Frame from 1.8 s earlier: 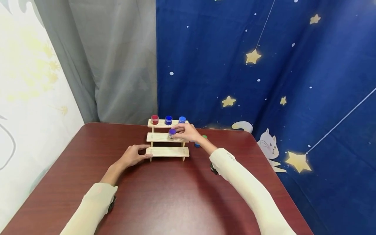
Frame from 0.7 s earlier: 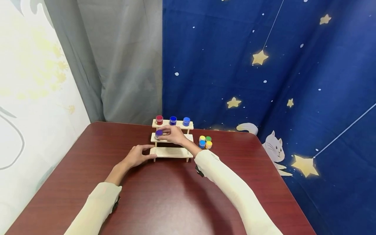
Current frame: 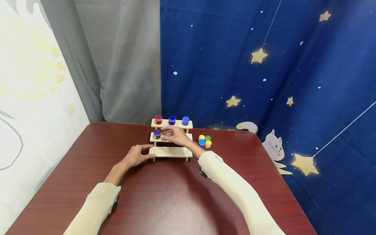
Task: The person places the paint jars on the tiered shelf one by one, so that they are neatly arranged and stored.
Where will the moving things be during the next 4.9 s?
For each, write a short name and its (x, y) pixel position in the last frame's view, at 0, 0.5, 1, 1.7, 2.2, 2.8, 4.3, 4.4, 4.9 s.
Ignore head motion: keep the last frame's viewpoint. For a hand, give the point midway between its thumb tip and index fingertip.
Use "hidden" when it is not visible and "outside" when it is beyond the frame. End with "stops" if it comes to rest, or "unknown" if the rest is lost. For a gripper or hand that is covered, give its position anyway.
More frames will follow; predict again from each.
right hand: (157, 134) (165, 136) (172, 137) (185, 137) (194, 137) (203, 139) (204, 146) stops

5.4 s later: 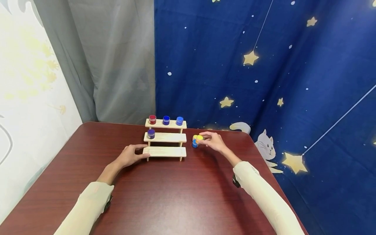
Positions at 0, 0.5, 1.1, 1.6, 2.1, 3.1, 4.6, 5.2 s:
orange-yellow paint jar: (199, 139) (190, 135) (173, 133) (166, 134) stops
right hand: (196, 138) (186, 134) (170, 132) (162, 133) (162, 133) (167, 134) (190, 136) (195, 140)

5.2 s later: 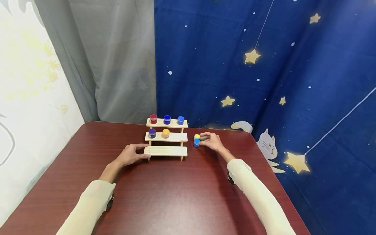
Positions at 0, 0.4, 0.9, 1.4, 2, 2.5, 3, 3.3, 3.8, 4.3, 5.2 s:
sky-blue paint jar: (196, 142) (196, 142) (196, 143) (194, 144) (193, 140) (193, 136) (186, 134) (183, 134) stops
right hand: (196, 140) (195, 141) (193, 142) (191, 143) (190, 139) (190, 135) (183, 133) (179, 133) (177, 133) (178, 134) (192, 135)

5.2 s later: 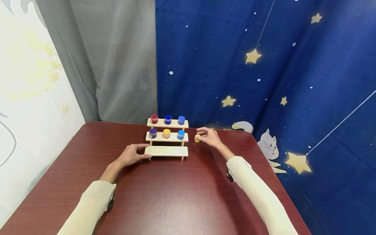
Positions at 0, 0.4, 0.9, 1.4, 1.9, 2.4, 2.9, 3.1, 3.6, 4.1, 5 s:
green paint jar: hidden (203, 139) (203, 139) (203, 139) (205, 140) (206, 141) (202, 144) (199, 144) (184, 144) (174, 145) (161, 148)
right hand: (193, 135) (200, 135) (202, 137) (200, 138) (201, 139) (202, 140) (198, 144) (194, 144) (179, 144) (169, 145) (155, 148)

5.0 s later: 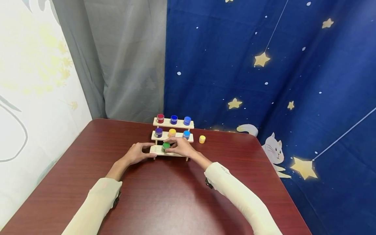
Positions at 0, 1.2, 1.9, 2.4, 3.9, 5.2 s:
right hand: (161, 147) (164, 148) (176, 150) (182, 150) (202, 142) (198, 139)

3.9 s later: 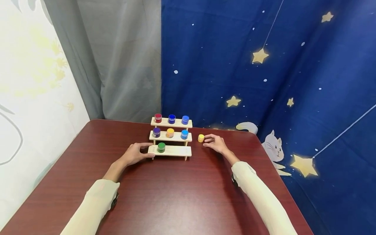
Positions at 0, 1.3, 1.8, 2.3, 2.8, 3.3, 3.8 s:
light yellow paint jar: (201, 138) (200, 138) (202, 139) (200, 142) (193, 146) (185, 148) (178, 149)
right hand: (201, 141) (196, 138) (199, 139) (196, 142) (188, 145) (181, 147) (174, 149)

